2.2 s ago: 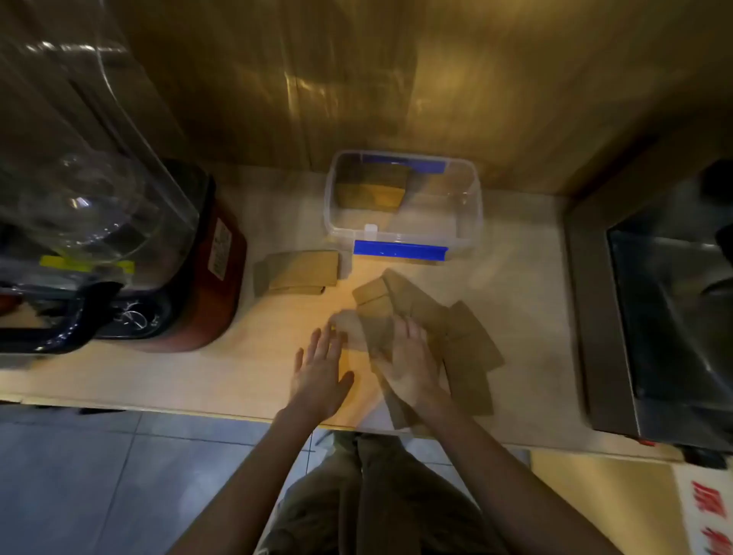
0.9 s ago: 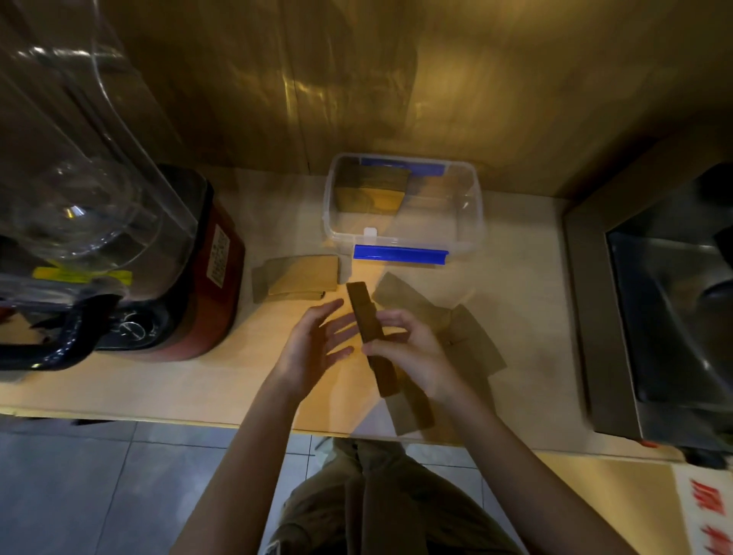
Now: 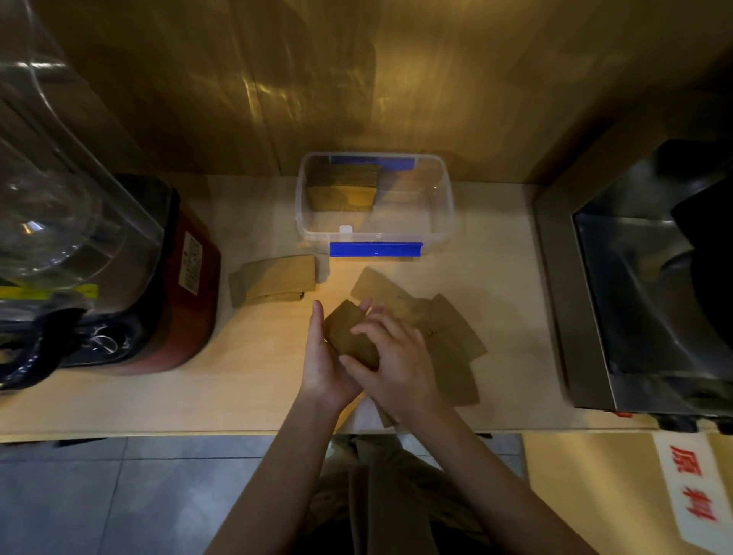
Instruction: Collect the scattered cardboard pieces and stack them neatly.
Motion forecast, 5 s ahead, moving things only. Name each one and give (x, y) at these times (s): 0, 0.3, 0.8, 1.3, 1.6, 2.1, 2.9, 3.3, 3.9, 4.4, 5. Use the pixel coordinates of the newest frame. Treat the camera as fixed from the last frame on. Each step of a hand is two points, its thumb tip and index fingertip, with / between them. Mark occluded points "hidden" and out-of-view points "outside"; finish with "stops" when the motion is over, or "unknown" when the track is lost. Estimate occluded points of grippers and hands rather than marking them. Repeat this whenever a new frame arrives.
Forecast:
brown cardboard sleeve: (349, 333) (362, 366) (348, 385) (354, 380) (364, 381) (373, 388) hidden hidden hidden hidden hidden
brown cardboard sleeve: (417, 324) (417, 324) (413, 324) (419, 328) (444, 359) (444, 363) (371, 362) (357, 380) (347, 382) (373, 371) (380, 361)
brown cardboard sleeve: (396, 388) (396, 388) (396, 388) (396, 388) (396, 388) (396, 388) (396, 388) (396, 388) (389, 376) (441, 332) (449, 327)
left hand: (322, 303)/(375, 300) (359, 316)/(377, 324) (335, 340)/(357, 344) (344, 337)/(365, 337) (358, 339)/(378, 339) (364, 342)/(384, 344) (350, 329)/(381, 327) (352, 341)/(363, 339) (341, 344)/(358, 346) (367, 334)/(387, 339) (375, 327)/(395, 332)
right hand: (342, 353)/(351, 327) (365, 356)/(361, 356) (385, 345)/(420, 326) (400, 354)/(439, 324) (434, 391)/(463, 361) (438, 395)/(461, 371) (363, 397)/(376, 364) (389, 378)/(382, 375) (379, 406)/(405, 362) (432, 364)/(463, 333) (443, 358)/(465, 332)

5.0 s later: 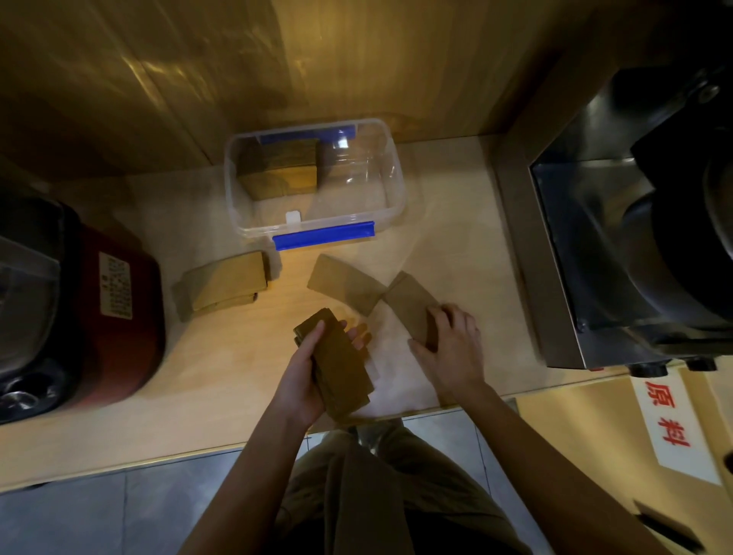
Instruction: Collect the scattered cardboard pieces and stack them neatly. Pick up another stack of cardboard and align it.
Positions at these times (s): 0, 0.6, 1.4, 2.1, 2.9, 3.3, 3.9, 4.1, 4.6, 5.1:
brown cardboard sleeve: (413, 307) (414, 307) (275, 376) (242, 390) hidden hidden hidden hidden hidden hidden
brown cardboard sleeve: (346, 284) (346, 284) (346, 284) (341, 286) (281, 340) (290, 353) (322, 340) (340, 338) (343, 326) (346, 322)
left hand: (328, 326)/(353, 325) (319, 323)/(352, 323) (295, 323)/(314, 313) (248, 338)/(279, 329) (213, 343)/(297, 314) (282, 338)/(310, 323) (305, 342)/(306, 313) (313, 351)/(312, 318) (318, 340)/(306, 307) (322, 330)/(302, 306)
right hand: (412, 339)/(432, 308) (406, 332)/(430, 304) (310, 391)/(317, 348) (356, 318)/(348, 286) (294, 377)/(292, 341) (301, 394)/(300, 365) (347, 369)/(345, 344) (368, 347)/(363, 328) (371, 332)/(371, 307) (374, 329)/(386, 293)

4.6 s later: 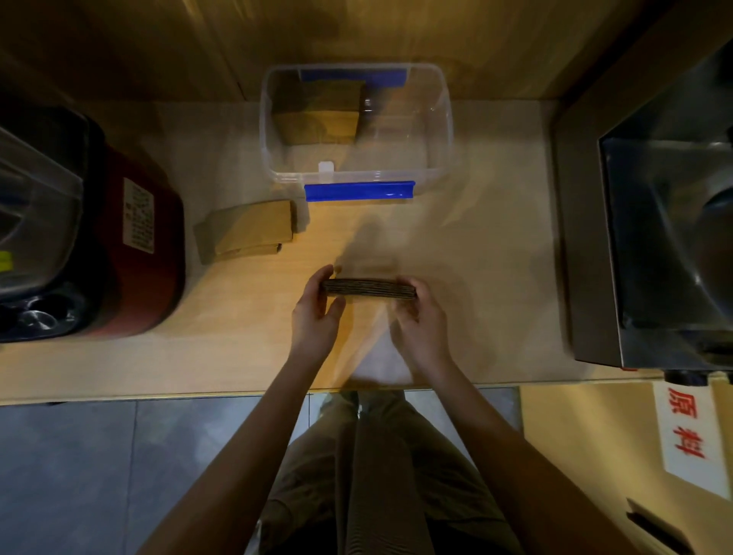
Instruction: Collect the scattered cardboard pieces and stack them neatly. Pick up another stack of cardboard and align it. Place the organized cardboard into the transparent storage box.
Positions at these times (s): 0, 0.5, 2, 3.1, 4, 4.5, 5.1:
brown cardboard sleeve: (368, 289) (371, 286) (232, 225) hidden hidden hidden hidden
stack of brown cardboard sleeves: (250, 228) (250, 228) (243, 235) (303, 262) (327, 283) (328, 243) (326, 124)
left hand: (341, 300)/(331, 265) (346, 291)/(327, 264) (208, 237)/(189, 239) (284, 286)/(257, 255) (304, 305)/(279, 260) (297, 262)/(287, 229) (289, 135)/(286, 90)
right hand: (396, 300)/(399, 274) (399, 297)/(417, 262) (266, 216)/(277, 192) (332, 280)/(331, 240) (348, 301)/(360, 265) (356, 262)/(361, 231) (346, 142)/(357, 106)

